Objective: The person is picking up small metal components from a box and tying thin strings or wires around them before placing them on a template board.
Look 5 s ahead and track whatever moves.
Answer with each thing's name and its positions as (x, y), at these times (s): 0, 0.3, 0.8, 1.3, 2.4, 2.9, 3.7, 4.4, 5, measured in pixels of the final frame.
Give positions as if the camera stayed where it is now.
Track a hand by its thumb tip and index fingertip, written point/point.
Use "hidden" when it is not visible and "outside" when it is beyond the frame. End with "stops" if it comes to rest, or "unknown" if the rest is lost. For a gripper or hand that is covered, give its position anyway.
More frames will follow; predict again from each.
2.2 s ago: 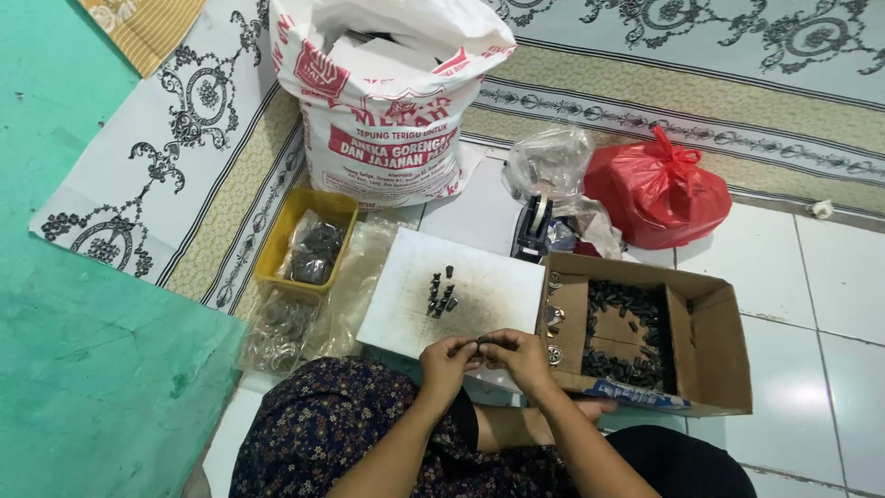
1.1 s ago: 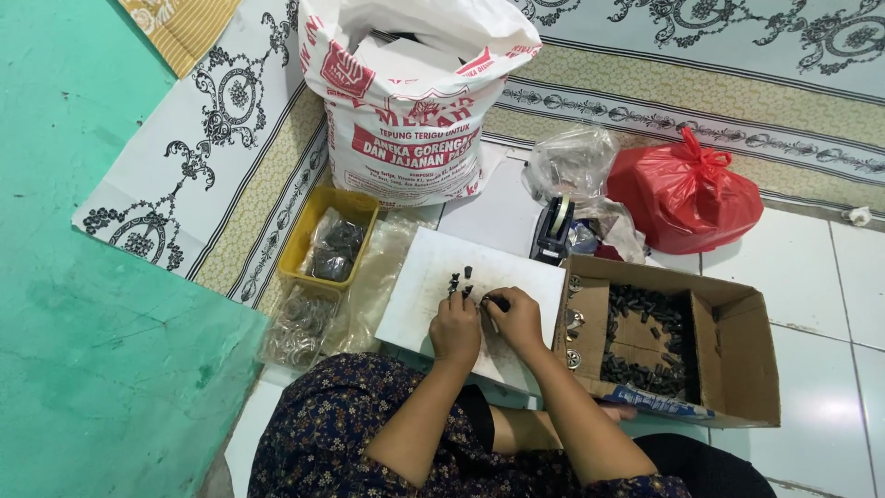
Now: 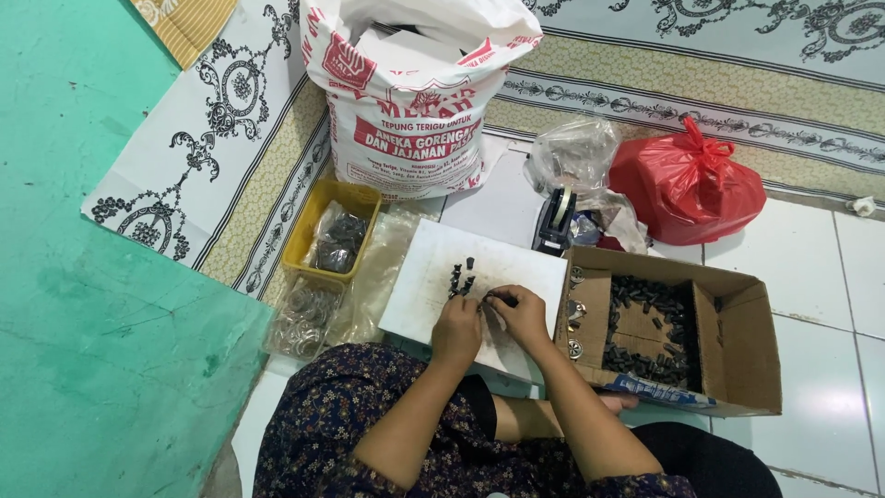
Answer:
small black metal component: (502, 297) (479, 302) (471, 307) (478, 304) stops
left hand: (471, 314)/(474, 306) (462, 319)/(463, 312) (462, 321)/(458, 310) (521, 338)/(523, 332) (601, 357)/(598, 344) (592, 349)/(583, 354) (602, 366)/(590, 367) (606, 357)/(597, 339) (583, 348)/(582, 336)
right hand: (491, 303)/(494, 296) (478, 307)/(478, 299) (475, 314)/(473, 302) (620, 332)/(623, 318) (620, 346)/(626, 344) (604, 343)/(606, 338) (626, 331)/(623, 316) (625, 334)/(632, 330) (592, 346)/(591, 345)

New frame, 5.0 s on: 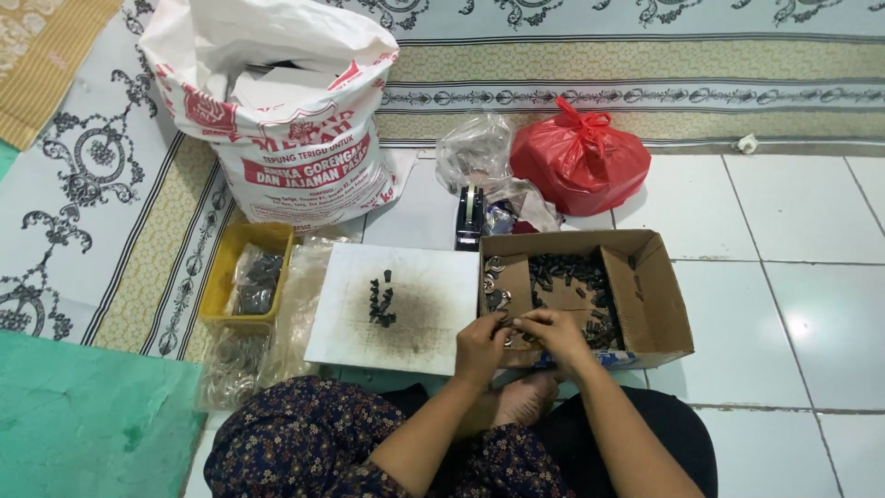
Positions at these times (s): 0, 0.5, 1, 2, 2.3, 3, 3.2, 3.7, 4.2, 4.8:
small black metal component: (506, 322) (450, 329) (438, 333) (434, 339) (418, 323) (403, 300) stops
left hand: (507, 328)/(504, 317) (468, 336)/(458, 326) (453, 336)/(447, 328) (439, 342)/(436, 333) (429, 335)/(425, 327) (466, 324)/(467, 313) (518, 314)/(521, 305) (545, 327)/(543, 319) (544, 301)/(546, 287) (531, 312)/(532, 300)
right hand: (517, 325)/(519, 324) (486, 319)/(490, 312) (457, 329)/(454, 325) (444, 338)/(447, 337) (434, 331)/(436, 320) (484, 291)/(479, 277) (569, 296)/(567, 286) (575, 311)/(576, 314) (559, 306)/(559, 300) (572, 309)/(571, 311)

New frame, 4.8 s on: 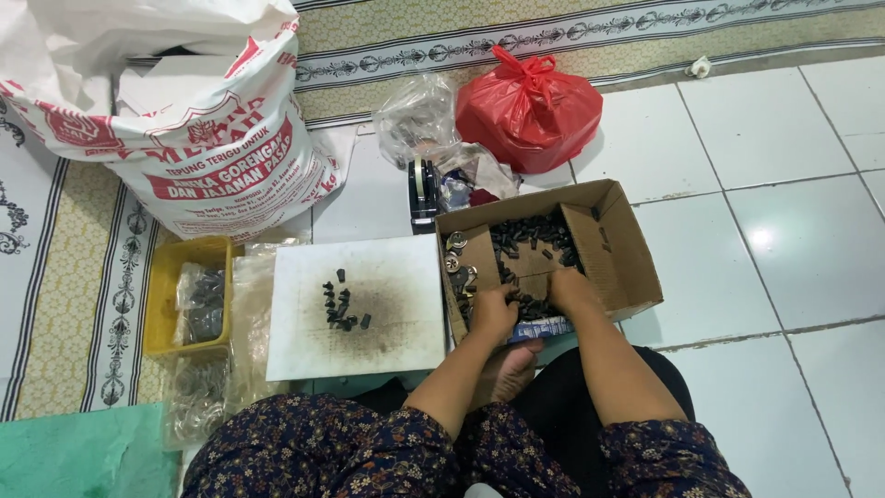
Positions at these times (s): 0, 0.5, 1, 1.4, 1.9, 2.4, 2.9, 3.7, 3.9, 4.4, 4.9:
left hand: (513, 302)/(512, 288) (516, 291)/(512, 275) (524, 283)/(516, 275) (498, 286)/(489, 283) (525, 324)/(517, 316) (524, 331)/(516, 322) (534, 310)/(522, 302) (519, 294)/(516, 294) (518, 294)/(515, 294) (517, 293)/(511, 293) (522, 303)/(515, 290)
right hand: (556, 288)/(556, 290) (540, 280)/(540, 272) (529, 279)/(535, 266) (545, 284)/(550, 274) (529, 306)/(539, 295) (516, 282)/(514, 270) (557, 268)/(567, 237) (526, 301)/(528, 295) (529, 302)/(528, 298) (522, 291)/(520, 284) (526, 294)/(528, 287)

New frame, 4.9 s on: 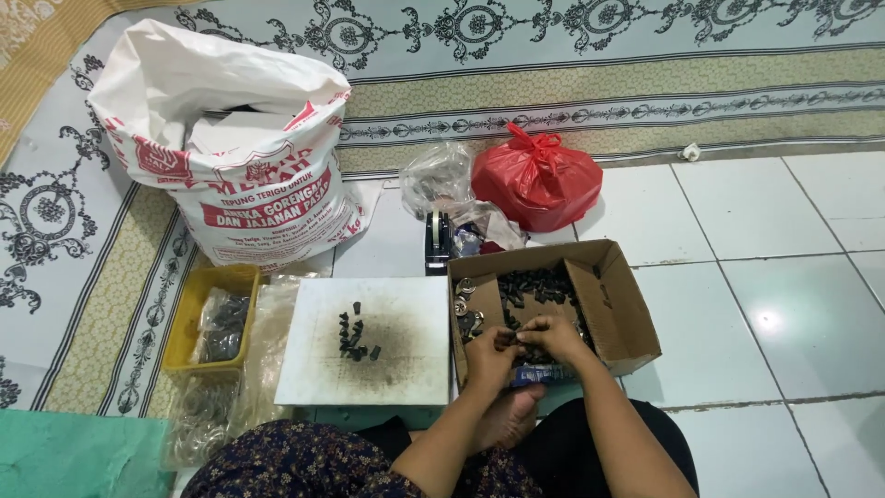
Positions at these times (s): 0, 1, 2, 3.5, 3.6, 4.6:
small black metal component: (509, 339) (500, 337) (465, 367) (382, 377) (375, 364) (387, 353)
left hand: (517, 348)/(511, 335) (510, 338)/(502, 331) (465, 368)/(463, 359) (389, 373)/(387, 364) (377, 370)/(373, 360) (363, 360)/(368, 347)
right hand: (522, 339)/(524, 333) (525, 323)/(523, 316) (484, 358)/(477, 357) (395, 372)/(400, 364) (392, 362)/(397, 353) (400, 359)/(396, 345)

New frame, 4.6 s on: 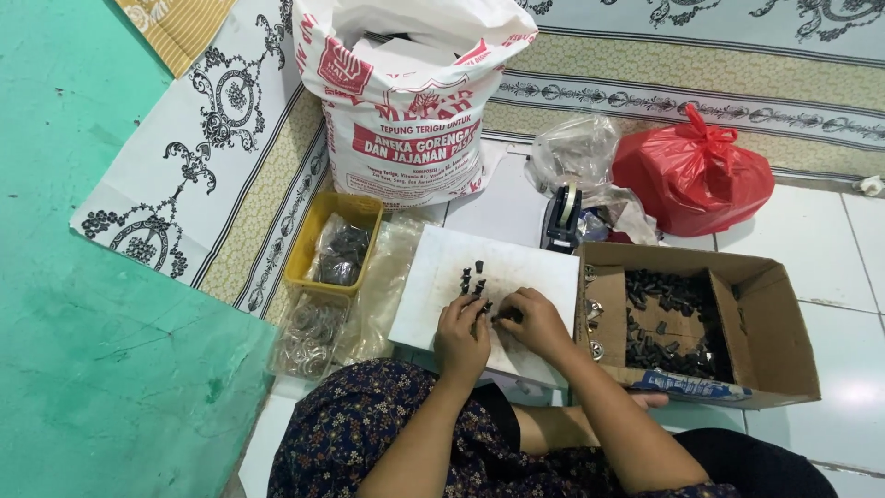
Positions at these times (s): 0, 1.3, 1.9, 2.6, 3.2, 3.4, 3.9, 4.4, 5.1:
small black metal component: (506, 314) (505, 292) stops
small black metal component: hidden hidden hidden (634, 331) (634, 336) (621, 342) (615, 340) (576, 358) (545, 359)
left hand: (480, 314)/(486, 303) (509, 325)/(519, 311) (629, 337)/(627, 340) (619, 337)/(618, 322) (616, 343)/(612, 331) (609, 346)/(601, 332) (590, 344)/(583, 329) (556, 358)/(550, 345) (535, 361)/(530, 352)
right hand: (505, 324)/(503, 311) (626, 294)/(621, 280) (643, 332)/(644, 326) (623, 338)/(624, 332) (623, 331)/(621, 332) (649, 323)/(647, 322) (612, 336)/(610, 330) (577, 357)/(571, 352) (540, 358)/(541, 351)

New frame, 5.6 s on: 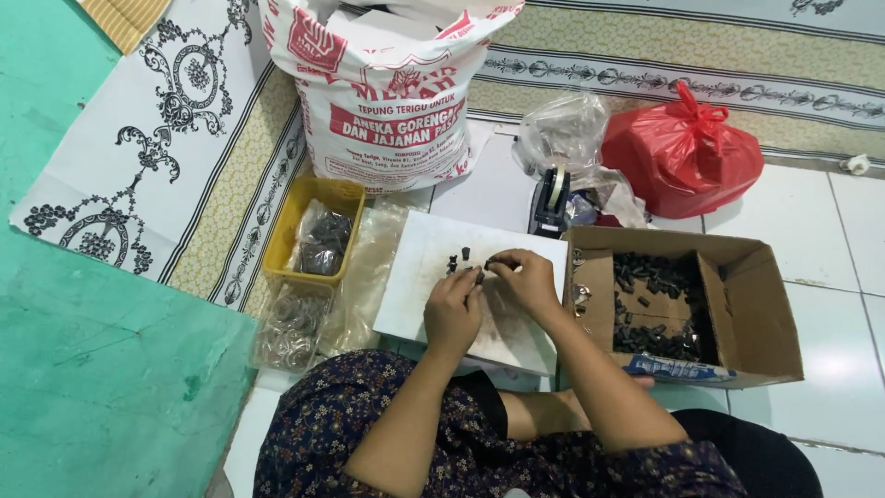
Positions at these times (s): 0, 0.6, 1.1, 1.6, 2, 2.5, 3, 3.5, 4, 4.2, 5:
small black metal component: hidden hidden hidden hidden hidden (603, 295) (600, 303) (587, 315) (570, 316) (560, 321) (533, 334)
left hand: (477, 286)/(480, 269) (478, 283)/(485, 269) (569, 320)/(577, 313) (601, 333)/(600, 333) (602, 326)/(599, 318) (610, 304)/(602, 294) (611, 310)/(605, 301) (596, 324)/(593, 314) (568, 325)/(567, 316) (555, 325)/(553, 317) (524, 337)/(522, 329)
right hand: (493, 268)/(495, 260) (500, 267)/(494, 252) (651, 317)/(651, 317) (631, 315)/(627, 323) (625, 310)/(628, 305) (609, 294)/(607, 287) (610, 298)/(607, 293) (632, 302)/(628, 292) (581, 315)/(579, 310) (570, 318)/(568, 313) (535, 336)/(538, 331)

